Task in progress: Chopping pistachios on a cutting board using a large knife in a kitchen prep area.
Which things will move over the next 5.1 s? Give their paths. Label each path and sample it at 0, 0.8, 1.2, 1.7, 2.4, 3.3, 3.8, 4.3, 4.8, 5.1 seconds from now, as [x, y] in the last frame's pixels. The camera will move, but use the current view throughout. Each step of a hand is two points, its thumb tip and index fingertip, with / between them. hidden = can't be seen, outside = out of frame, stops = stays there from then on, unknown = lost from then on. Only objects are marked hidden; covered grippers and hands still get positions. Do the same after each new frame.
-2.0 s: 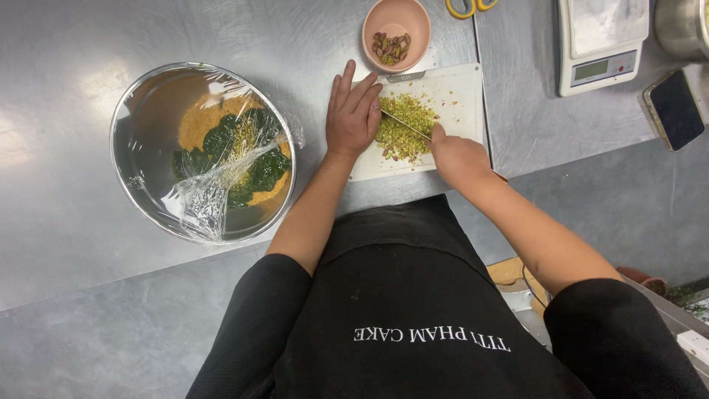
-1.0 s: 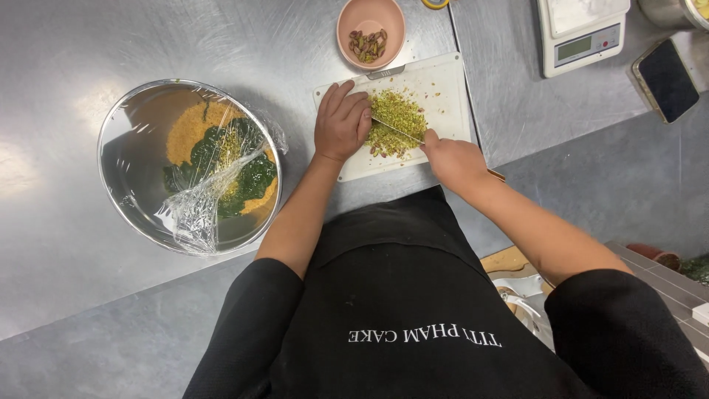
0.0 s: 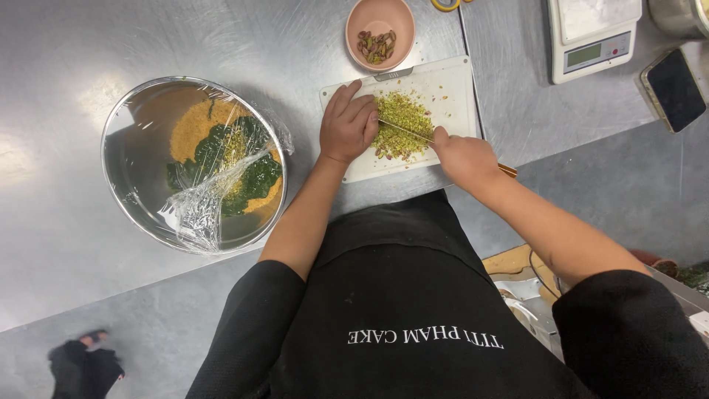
large knife with wooden handle: [418, 135] [409, 131] [448, 123] [422, 127] [436, 121] [401, 151] [399, 158] [399, 135] [406, 154] [403, 146]
left hand: [373, 109]/[374, 106] [369, 107]/[370, 101] [356, 156]/[345, 140] [389, 145]/[367, 111] [428, 154]/[397, 98] [378, 140]/[368, 112] [377, 145]/[370, 117] [398, 163]/[390, 166] [381, 150]/[363, 120] [380, 146]/[369, 116]
right hand: [434, 147]/[446, 144] [425, 146]/[437, 141] [468, 153]/[476, 150] [446, 159]/[450, 151] [456, 157]/[462, 148] [417, 165]/[429, 161] [415, 170]/[424, 167] [425, 158]/[440, 157] [425, 169]/[435, 168] [423, 161]/[434, 160]

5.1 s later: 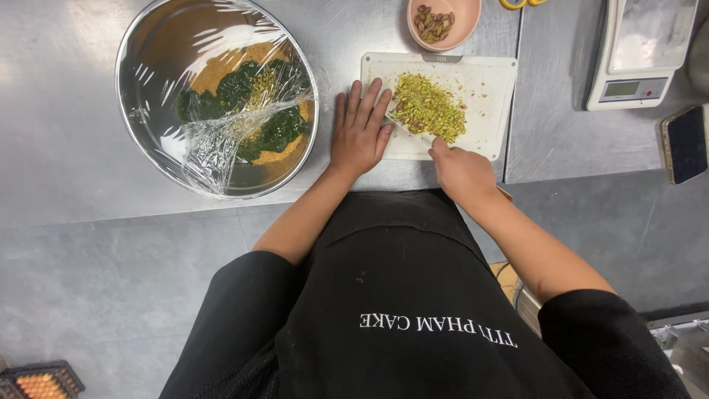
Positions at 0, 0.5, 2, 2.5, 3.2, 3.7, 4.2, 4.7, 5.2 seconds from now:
left hand: [392, 129]/[389, 94] [391, 129]/[387, 94] [381, 121]/[383, 91] stops
right hand: [431, 154]/[442, 156] [434, 153]/[444, 156] [427, 150]/[441, 152] [433, 145]/[444, 143] [435, 140]/[447, 137] [428, 149]/[439, 149] [426, 152]/[436, 154] [429, 152]/[441, 152] [438, 141]/[451, 138]

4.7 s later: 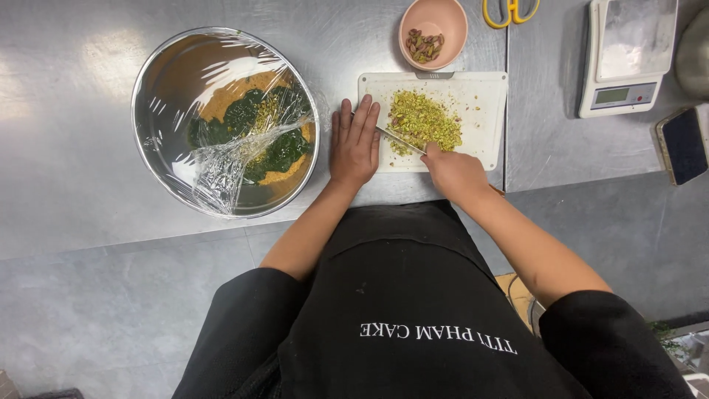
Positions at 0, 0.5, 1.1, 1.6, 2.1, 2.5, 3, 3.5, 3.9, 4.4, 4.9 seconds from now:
large knife with wooden handle: [409, 145] [416, 138] [422, 133] [415, 141] [414, 139] [408, 140] [406, 147] [402, 146] stops
right hand: [424, 161]/[436, 160] [433, 150]/[445, 146] [442, 145]/[451, 142] [433, 154]/[443, 153] [430, 151]/[443, 153] [422, 155]/[435, 157] [419, 163]/[430, 163] [416, 161]/[426, 159] [413, 163]/[423, 164] stops

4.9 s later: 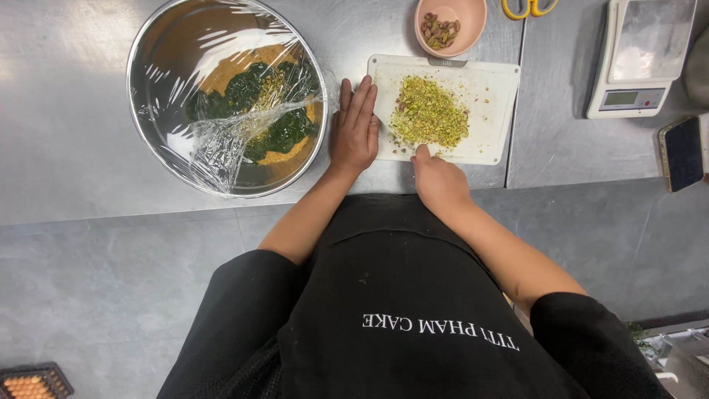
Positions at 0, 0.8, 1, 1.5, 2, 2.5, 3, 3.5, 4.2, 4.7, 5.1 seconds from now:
large knife with wooden handle: [402, 142] [463, 124] [438, 132] [426, 116] [426, 124] [421, 122] [415, 125] [409, 125] [405, 123] [401, 109] [420, 102]
left hand: [373, 120]/[372, 89] [411, 141]/[403, 139] [416, 137]/[411, 133] [399, 119]/[400, 100] [394, 106]/[406, 71] [376, 101]/[398, 72] [372, 100]/[391, 67] [373, 99]/[387, 66] [369, 97]/[381, 61] [399, 167]/[393, 159] [392, 187]/[391, 186]
right hand: [413, 161]/[424, 161] [473, 160]/[481, 165] [454, 166]/[463, 170] [445, 150]/[457, 151] [439, 148]/[448, 144] [433, 145]/[443, 145] [425, 146]/[434, 145] [419, 148]/[428, 148] [418, 146]/[425, 146] [419, 140]/[430, 140] [433, 135]/[443, 139]

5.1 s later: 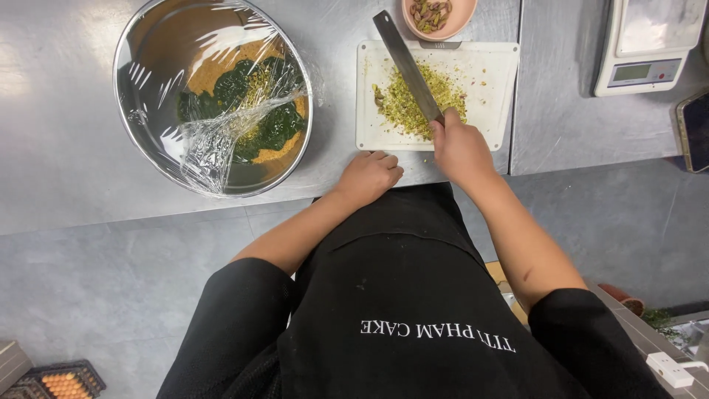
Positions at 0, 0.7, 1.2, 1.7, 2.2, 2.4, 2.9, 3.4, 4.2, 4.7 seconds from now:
large knife with wooden handle: [419, 89] [452, 92] [452, 92] [450, 88] [450, 90] [444, 94] [414, 109] [412, 119] [412, 117] [408, 121]
left hand: [393, 177]/[393, 177] [407, 174]/[407, 174] [413, 135]/[419, 124] [353, 198]/[353, 193] [374, 180]/[373, 177] [398, 133]/[391, 128] [387, 117]/[388, 107] [393, 83]/[388, 47] [391, 79]/[387, 44] [386, 79]/[387, 44]
right hand: [433, 123]/[444, 126] [457, 130]/[468, 136] [459, 132]/[469, 139] [457, 128]/[467, 135] [456, 128]/[468, 135] [451, 132]/[463, 138] [427, 145]/[439, 145] [430, 147]/[434, 139] [425, 139]/[431, 136] [421, 146]/[427, 139]

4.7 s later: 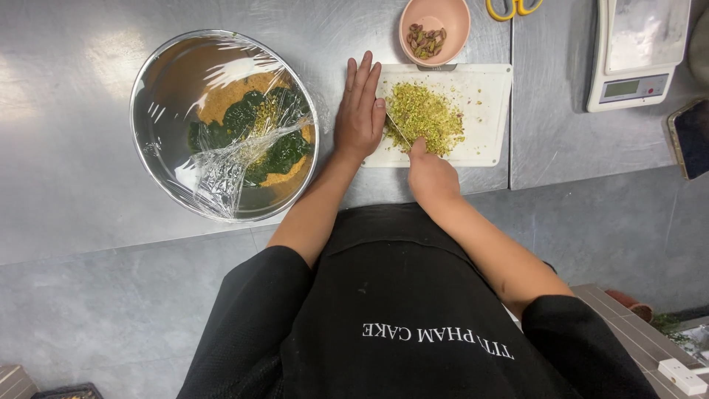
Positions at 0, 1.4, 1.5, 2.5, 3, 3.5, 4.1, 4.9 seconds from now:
large knife with wooden handle: [402, 134] [412, 127] [413, 125] [407, 130] [400, 130] [397, 133] [405, 130] [406, 126]
right hand: [416, 158]/[422, 151] [428, 148]/[436, 146] [432, 148]/[437, 145] [423, 152]/[427, 147] [419, 158]/[422, 145] [409, 156]/[415, 151] [416, 150]/[425, 146] [418, 147]/[428, 144]

